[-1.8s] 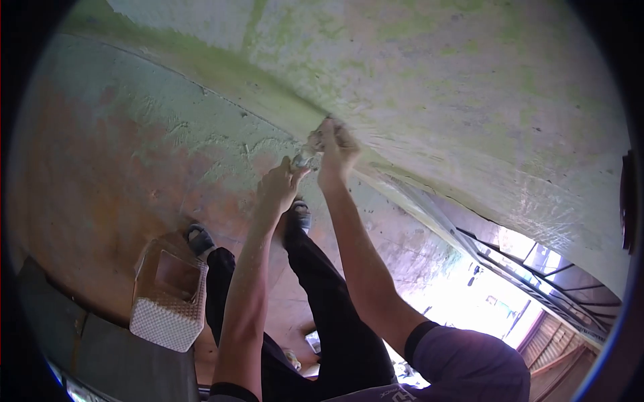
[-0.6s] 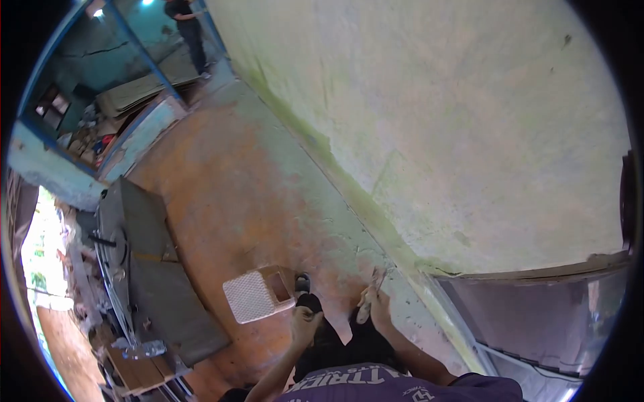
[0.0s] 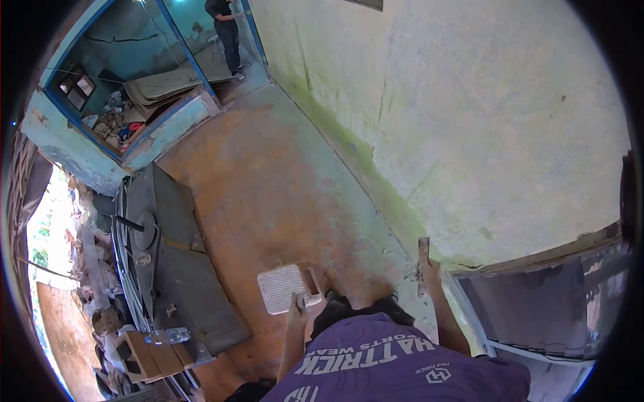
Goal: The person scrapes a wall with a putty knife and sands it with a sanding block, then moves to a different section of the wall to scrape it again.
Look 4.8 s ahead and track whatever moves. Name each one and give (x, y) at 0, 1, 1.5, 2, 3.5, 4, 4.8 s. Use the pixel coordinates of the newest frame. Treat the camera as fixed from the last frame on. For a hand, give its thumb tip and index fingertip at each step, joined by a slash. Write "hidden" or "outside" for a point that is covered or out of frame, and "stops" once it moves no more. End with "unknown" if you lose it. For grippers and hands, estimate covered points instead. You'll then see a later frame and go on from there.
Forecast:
metal putty knife: (423, 263) (322, 134) (291, 125) (277, 105) (267, 78) (281, 81) (289, 78)
reddish-brown sanding block: (301, 301) (261, 200) (243, 148) (238, 100) (262, 94) (277, 93) (282, 89)
left hand: (295, 296)/(298, 294) (253, 200)/(257, 199) (236, 147)/(238, 146) (233, 100)/(236, 99) (262, 87)/(260, 89) (275, 87)/(277, 90) (281, 85)/(285, 87)
right hand: (423, 254)/(417, 269) (316, 127)/(319, 134) (291, 115)/(290, 122) (284, 95)/(282, 102) (271, 74)/(269, 79) (282, 75)/(282, 78) (291, 73)/(290, 76)

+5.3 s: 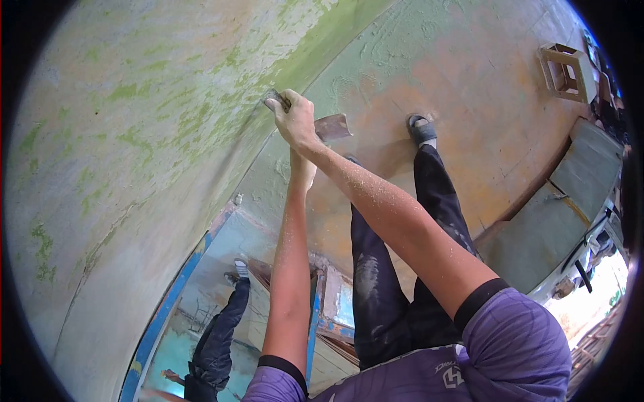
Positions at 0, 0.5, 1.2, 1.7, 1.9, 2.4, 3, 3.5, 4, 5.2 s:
metal putty knife: (282, 105) (278, 103) (280, 104) (274, 99) (279, 97) (283, 95) (288, 85) (292, 76) (307, 65) outside
reddish-brown sanding block: (331, 128) (323, 107) (322, 111) (317, 103) (325, 107) (331, 109) (336, 96) (341, 88) (351, 84) (403, 26)
left hand: (309, 131)/(307, 122) (308, 117)/(301, 107) (308, 127)/(300, 117) (301, 117)/(292, 104) (310, 115)/(300, 102) (320, 121)/(308, 107) (316, 118)/(309, 107) (319, 96)/(316, 89) (334, 84)/(328, 73) (393, 22)/(384, 12)
right hand: (268, 101)/(282, 106) (262, 100)/(270, 96) (264, 101)/(270, 100) (256, 95)/(267, 102) (261, 95)/(275, 104) (265, 92)/(279, 102) (274, 78)/(287, 86) (278, 65)/(295, 77) (293, 57)/(304, 70) outside

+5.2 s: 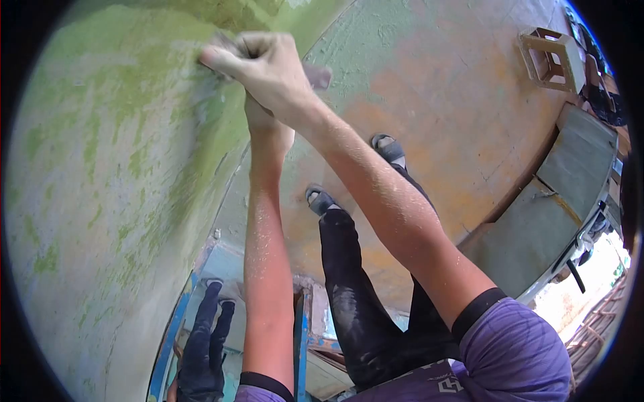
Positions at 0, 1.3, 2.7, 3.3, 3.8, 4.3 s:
metal putty knife: (233, 52) (205, 85) outside outside hidden hidden
reddish-brown sanding block: (316, 77) (314, 113) hidden outside outside outside
left hand: (300, 78)/(291, 62) (277, 104)/(272, 92) outside outside outside outside
right hand: (206, 62)/(230, 76) (162, 105)/(197, 110) outside outside unknown

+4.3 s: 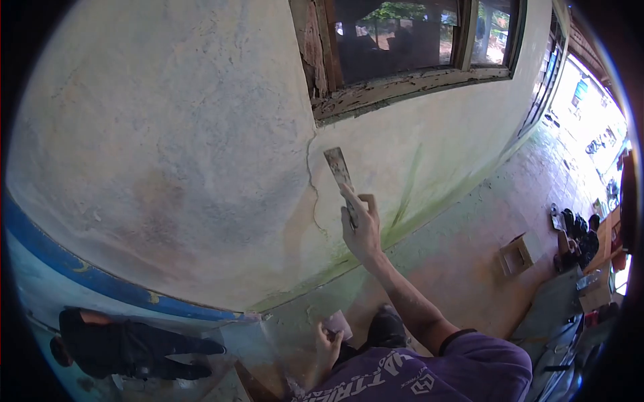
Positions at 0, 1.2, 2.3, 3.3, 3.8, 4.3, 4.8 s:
metal putty knife: (343, 185) (354, 162) (355, 150) (422, 226) (464, 237) (489, 189) (486, 173)
reddish-brown sanding block: (337, 326) (312, 319) (309, 300) (399, 301) (434, 296) (425, 124) (448, 229)
left hand: (342, 332)/(324, 320) (318, 321)/(302, 319) (316, 300)/(299, 301) (404, 300)/(391, 301) (437, 296)/(424, 301) (434, 141)/(426, 133) (451, 230)/(446, 224)
right hand: (347, 210)/(346, 185) (360, 186)/(359, 164) (363, 175)/(361, 154) (426, 233)/(423, 228) (471, 241)/(464, 237) (498, 194)/(490, 192) (483, 168)/(484, 173)

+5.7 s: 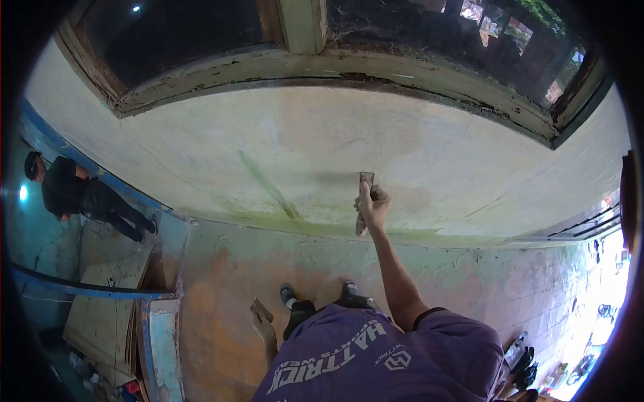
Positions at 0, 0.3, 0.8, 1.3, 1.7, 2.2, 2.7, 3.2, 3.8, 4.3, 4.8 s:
metal putty knife: (364, 201) (360, 196) (337, 197) (316, 190) (295, 214) (274, 217) (269, 182) (256, 176) (281, 191) (293, 267) (286, 286)
reddish-brown sanding block: (262, 311) (261, 311) (256, 321) (252, 322) (232, 300) (201, 286) (209, 278) (213, 276) (208, 282) (224, 289) (285, 315)
left hand: (259, 312)/(259, 311) (259, 312)/(259, 312) (253, 322)/(258, 322) (248, 323)/(253, 321) (229, 301)/(234, 300) (198, 287)/(191, 281) (204, 278)/(203, 271) (208, 275)/(210, 270) (203, 281)/(205, 274) (222, 289)/(226, 282) (288, 304)/(290, 310)
right hand: (364, 182)/(362, 195) (362, 176)/(360, 190) (329, 179)/(335, 191) (308, 174)/(315, 181) (289, 199)/(294, 203) (276, 200)/(278, 204) (266, 158)/(269, 162) (256, 147)/(255, 152) (281, 160)/(281, 169) (298, 241)/(297, 253) (281, 264)/(285, 268)

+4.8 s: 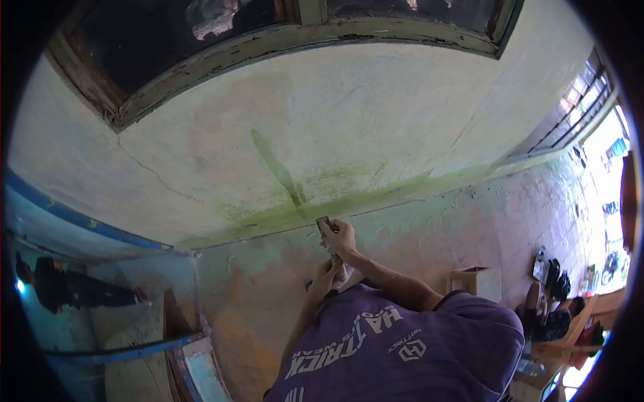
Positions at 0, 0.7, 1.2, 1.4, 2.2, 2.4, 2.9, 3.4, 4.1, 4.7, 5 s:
metal putty knife: (331, 244) (373, 220) (315, 150) (301, 141) (316, 144) (320, 139) (328, 135) (316, 120) (336, 217) (423, 215) (460, 210)
reddish-brown sanding block: (340, 274) (347, 301) (283, 305) (261, 309) (242, 286) (239, 274) (238, 262) (241, 277) (256, 301) (278, 147) (388, 68)
left hand: (340, 261)/(342, 268) (347, 297)/(345, 293) (278, 302)/(279, 297) (256, 307)/(257, 302) (234, 289)/(234, 283) (232, 273)/(232, 267) (235, 259)/(227, 253) (238, 278)/(234, 273) (257, 310)/(254, 303) (294, 153)/(286, 144) (386, 79)/(384, 60)
right hand: (320, 223)/(324, 228) (373, 236)/(375, 220) (321, 166)/(320, 149) (306, 157)/(307, 141) (314, 155)/(319, 142) (318, 154)/(322, 140) (327, 150)/(332, 134) (317, 138)/(322, 119) (337, 226)/(338, 223) (426, 224)/(426, 214) (461, 215)/(462, 208)

